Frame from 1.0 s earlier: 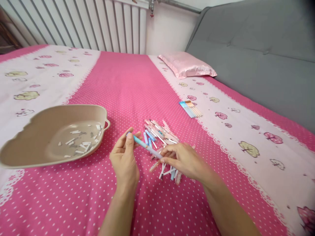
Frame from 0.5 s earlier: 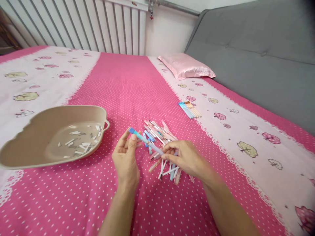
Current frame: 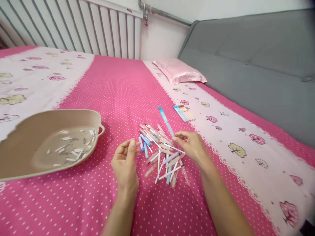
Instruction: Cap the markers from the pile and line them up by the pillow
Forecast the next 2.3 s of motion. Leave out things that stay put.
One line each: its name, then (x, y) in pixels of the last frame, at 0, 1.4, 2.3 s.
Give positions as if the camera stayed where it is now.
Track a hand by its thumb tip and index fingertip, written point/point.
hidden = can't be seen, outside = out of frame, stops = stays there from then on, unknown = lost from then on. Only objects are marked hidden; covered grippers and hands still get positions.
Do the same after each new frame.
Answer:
blue and lavender marker: (167, 123) (178, 112) (177, 113)
right hand: (174, 138)/(172, 136) (182, 119)/(184, 120) (181, 119)/(184, 119)

